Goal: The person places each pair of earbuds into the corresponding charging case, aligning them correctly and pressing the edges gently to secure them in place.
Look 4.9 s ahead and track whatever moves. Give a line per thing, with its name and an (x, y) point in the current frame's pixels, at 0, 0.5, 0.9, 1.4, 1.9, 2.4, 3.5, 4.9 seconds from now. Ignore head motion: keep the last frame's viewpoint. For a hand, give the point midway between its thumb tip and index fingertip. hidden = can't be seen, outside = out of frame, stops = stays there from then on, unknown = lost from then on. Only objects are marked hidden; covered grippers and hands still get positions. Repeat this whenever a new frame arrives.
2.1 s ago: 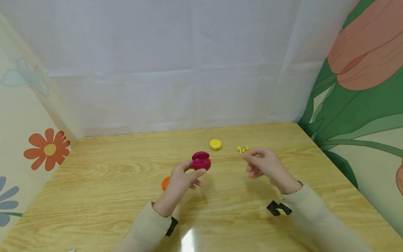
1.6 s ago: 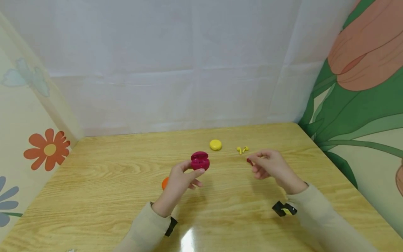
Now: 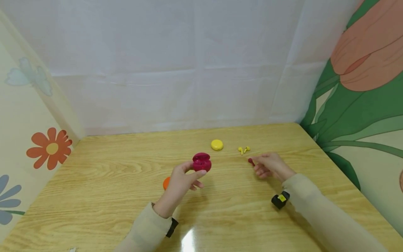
magenta earbud: (251, 162) (251, 162) (250, 161) (250, 160) (250, 161) (245, 158) (232, 155) (213, 156)
right hand: (256, 161) (257, 161) (254, 164) (254, 166) (253, 166) (248, 163) (235, 160) (215, 163)

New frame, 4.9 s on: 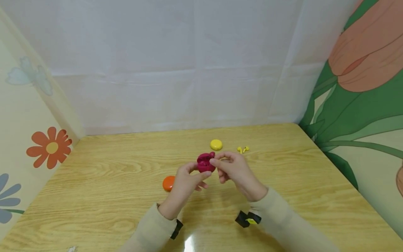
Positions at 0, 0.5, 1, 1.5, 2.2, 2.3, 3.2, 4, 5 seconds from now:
magenta charging case: (205, 163) (204, 162) (204, 162) (205, 163) (208, 163) (208, 163) (208, 164) (202, 164) (192, 163)
left hand: (212, 169) (211, 169) (211, 169) (212, 169) (213, 168) (213, 168) (213, 169) (206, 166) (192, 165)
right hand: (215, 162) (210, 165) (213, 162) (215, 160) (218, 153) (218, 153) (219, 154) (209, 160) (200, 162)

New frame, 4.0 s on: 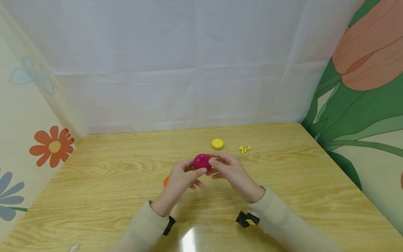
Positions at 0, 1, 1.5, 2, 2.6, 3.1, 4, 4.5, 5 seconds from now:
magenta charging case: (203, 163) (193, 162) (188, 163) (183, 162) (178, 159) (175, 158) (171, 158) (172, 159) (172, 161)
left hand: (208, 165) (193, 164) (187, 164) (182, 163) (176, 162) (173, 160) (170, 160) (171, 161) (171, 163)
right hand: (210, 159) (201, 161) (196, 162) (191, 161) (185, 159) (182, 157) (178, 158) stops

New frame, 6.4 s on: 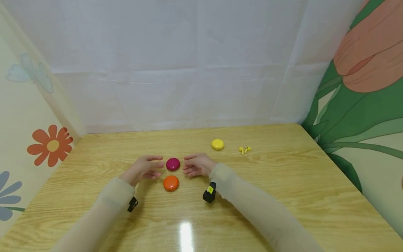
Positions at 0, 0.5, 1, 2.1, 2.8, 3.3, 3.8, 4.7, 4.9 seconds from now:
left hand: (165, 162) (170, 160) (179, 161) (194, 161) (203, 155) (208, 154) (212, 150) (213, 145) (215, 145)
right hand: (186, 162) (197, 157) (206, 156) (216, 156) (222, 152) (227, 150) (229, 146) (227, 145) (225, 145)

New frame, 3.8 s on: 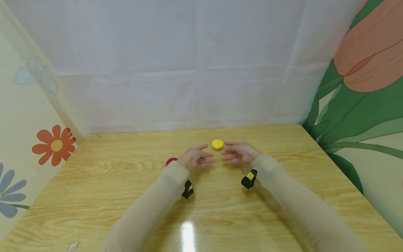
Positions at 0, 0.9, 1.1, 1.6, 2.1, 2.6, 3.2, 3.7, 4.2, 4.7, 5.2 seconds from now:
yellow charging case: (217, 144) (217, 144) (217, 144) (217, 144) (217, 144) (216, 144) (215, 146) (214, 148) (213, 151) (214, 154) (214, 156)
left hand: (211, 150) (213, 145) (216, 146) (215, 147) (220, 147) (218, 148) (218, 150) (216, 152) (217, 153) (218, 156) (218, 159)
right hand: (229, 146) (227, 145) (225, 145) (225, 145) (225, 145) (225, 145) (223, 147) (222, 149) (221, 150) (221, 154) (221, 157)

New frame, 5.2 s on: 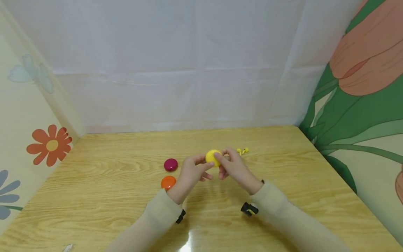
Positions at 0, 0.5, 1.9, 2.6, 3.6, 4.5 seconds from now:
left hand: (216, 160) (216, 163) (209, 162) stops
right hand: (220, 158) (219, 158) (241, 152) (248, 153) stops

